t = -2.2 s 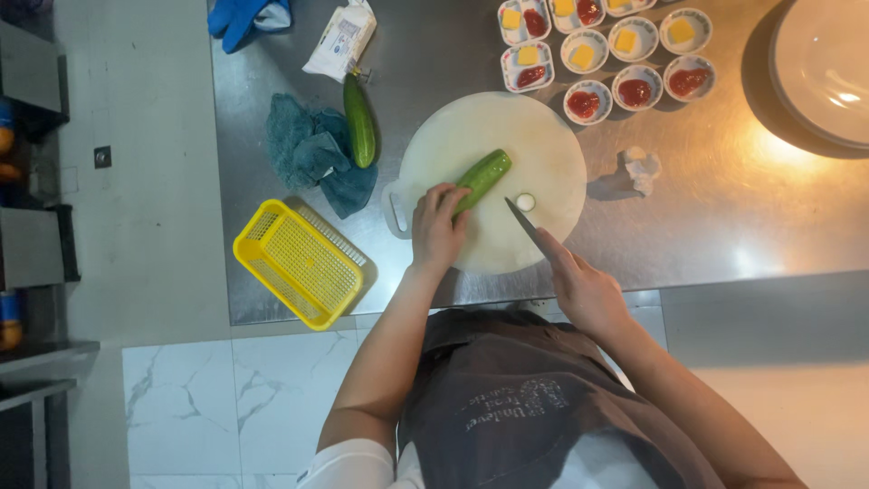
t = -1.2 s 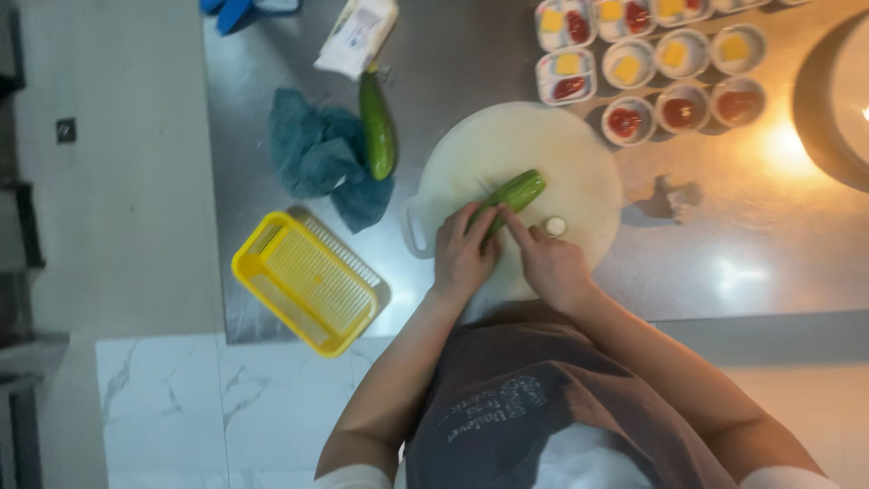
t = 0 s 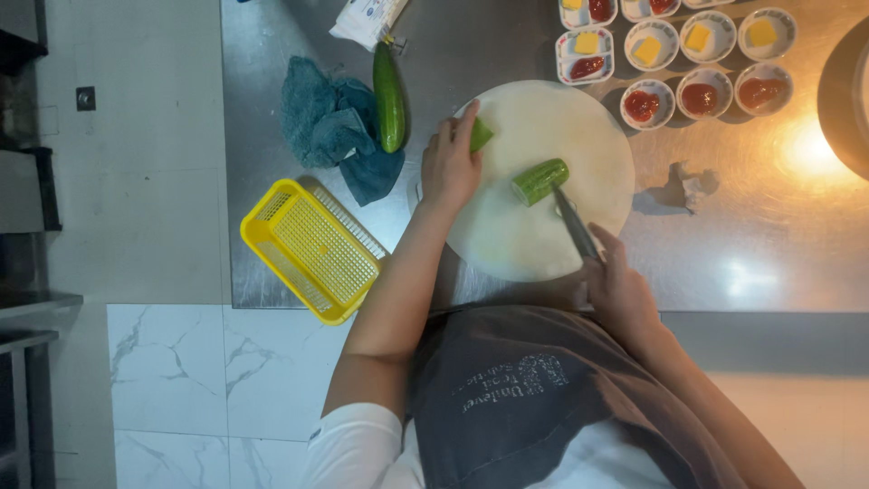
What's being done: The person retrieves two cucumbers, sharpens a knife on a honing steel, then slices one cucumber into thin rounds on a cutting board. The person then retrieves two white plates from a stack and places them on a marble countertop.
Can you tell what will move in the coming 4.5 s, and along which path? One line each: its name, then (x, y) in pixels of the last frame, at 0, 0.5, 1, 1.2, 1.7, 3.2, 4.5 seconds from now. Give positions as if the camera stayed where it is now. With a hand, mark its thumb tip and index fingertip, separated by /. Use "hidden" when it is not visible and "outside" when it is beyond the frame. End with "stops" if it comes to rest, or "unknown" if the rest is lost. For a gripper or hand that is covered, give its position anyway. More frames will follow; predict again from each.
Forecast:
kitchen knife: (577, 230) (582, 253) (586, 241) (567, 247) (552, 255) (544, 246) (547, 255)
short green cucumber piece: (540, 181) (554, 178) (522, 226) (521, 231) (523, 231) (527, 214) (560, 190)
left hand: (478, 158)/(474, 104) (558, 201)/(570, 156) (530, 245)/(519, 220) (528, 249)/(518, 226) (526, 246)/(522, 226) (522, 247)/(517, 230) (517, 239)/(510, 228)
right hand: (589, 266)/(597, 231) (603, 282)/(602, 251) (597, 279)/(603, 244) (584, 281)/(584, 253) (577, 290)/(571, 264) (564, 275)/(567, 259) (569, 286)/(572, 268)

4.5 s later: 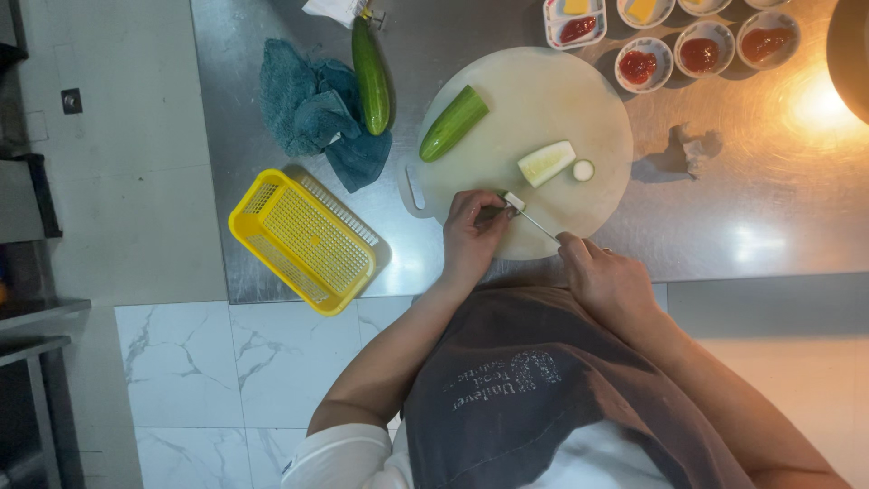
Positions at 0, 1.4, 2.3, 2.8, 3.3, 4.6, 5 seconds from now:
kitchen knife: (542, 228) (531, 215) (615, 213) (616, 211) (600, 215) (578, 203) (605, 229)
short green cucumber piece: (546, 163) (546, 163) (546, 163) (562, 155) (560, 202) stops
pale cucumber core slab: (515, 201) (525, 179) (535, 171) (535, 96) stops
dark green cucumber side piece: (501, 206) (487, 223) (480, 209) stops
left hand: (510, 214)/(501, 202) (481, 235)/(469, 206) (531, 198)/(540, 132) (557, 159)/(562, 136) (536, 227)/(554, 209) (562, 224)/(576, 201) (566, 219)/(573, 196)
right hand: (566, 259)/(568, 240) (554, 241)/(561, 232) (630, 246)/(636, 237) (628, 250)/(631, 209) (613, 252)/(614, 207) (600, 254)/(589, 204) (616, 253)/(625, 214)

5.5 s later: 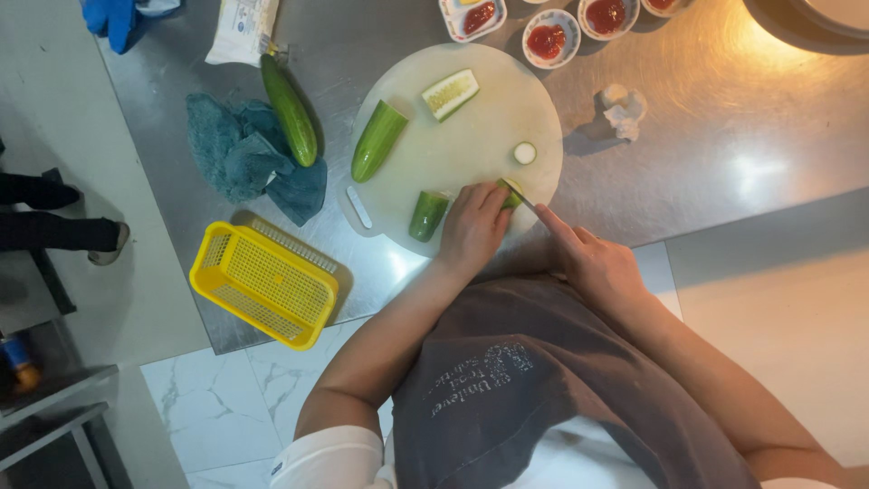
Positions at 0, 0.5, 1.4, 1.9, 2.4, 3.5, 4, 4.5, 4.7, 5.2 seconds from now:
kitchen knife: (531, 206) (518, 196) (517, 197) (517, 195) (518, 199) stops
right hand: (561, 264)/(543, 207) (555, 249)/(526, 199) (558, 246)/(527, 198) (557, 242)/(527, 198) (551, 234)/(531, 202) (561, 248)/(538, 209) (558, 250)/(534, 209) (553, 242)/(530, 205) stops

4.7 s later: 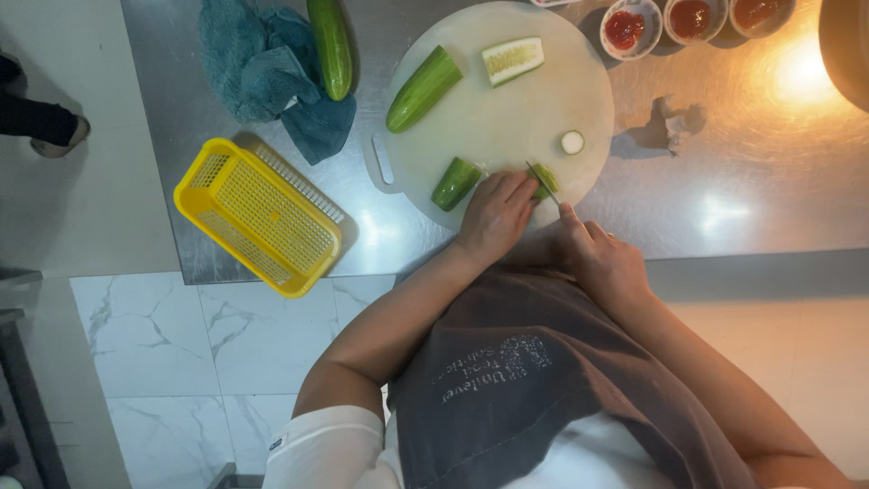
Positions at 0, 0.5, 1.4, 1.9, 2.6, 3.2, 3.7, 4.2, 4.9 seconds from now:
left hand: (529, 205)/(535, 182) (530, 206)/(535, 183) (528, 207)/(532, 186) (529, 206)/(531, 187) (526, 209)/(531, 189) (521, 206)/(526, 189) (521, 207)/(525, 187) (523, 209)/(524, 192) (513, 210)/(518, 192)
right hand: (576, 249)/(565, 204) (572, 245)/(560, 202) (572, 250)/(561, 208) (570, 243)/(557, 202) (567, 236)/(551, 196) (565, 241)/(553, 203) (570, 250)/(555, 206) (570, 252)/(553, 209) (563, 248)/(573, 242)

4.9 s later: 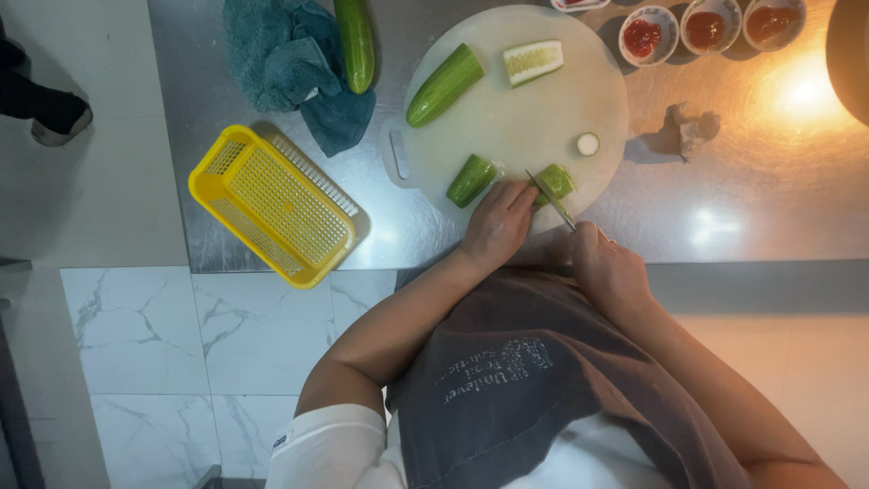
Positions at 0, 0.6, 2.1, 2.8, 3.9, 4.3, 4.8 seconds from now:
kitchen knife: (559, 208) (553, 201) (545, 179) (535, 173) (538, 187) (533, 185) (530, 179)
right hand: (576, 248)/(585, 242) (572, 241)/(577, 235) (560, 223)/(565, 210) (554, 213)/(561, 206) (553, 220)/(559, 214) stops

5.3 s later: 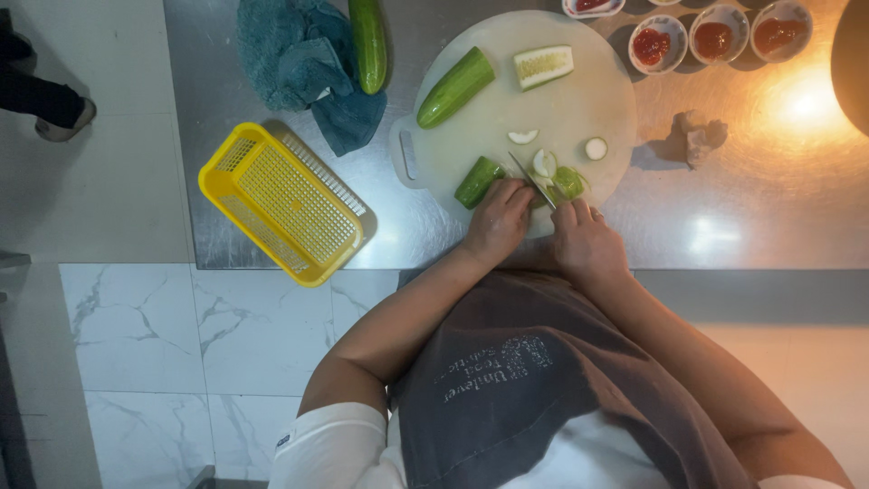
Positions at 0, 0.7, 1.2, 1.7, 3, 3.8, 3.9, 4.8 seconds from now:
kitchen knife: (542, 192) (530, 177) (535, 188) (534, 176) (561, 207) (544, 220) (542, 222) (530, 206)
dark green cucumber side piece: (478, 182) (478, 182) (478, 182) (478, 182) (478, 182) (481, 172) (470, 166) (508, 204)
left hand: (525, 202)/(533, 191) (526, 202)/(532, 192) (524, 203)/(528, 198) (528, 209)/(533, 193) (543, 218)/(567, 197) (487, 186)/(480, 157) (477, 186)/(472, 156) (511, 220)/(516, 200)
right hand: (557, 224)/(563, 216) (551, 215)/(556, 206) (549, 219)/(558, 213) (548, 207)/(561, 200) (579, 220)/(585, 220) (572, 248)/(580, 232) (568, 248)/(572, 230) (557, 242)/(558, 228)

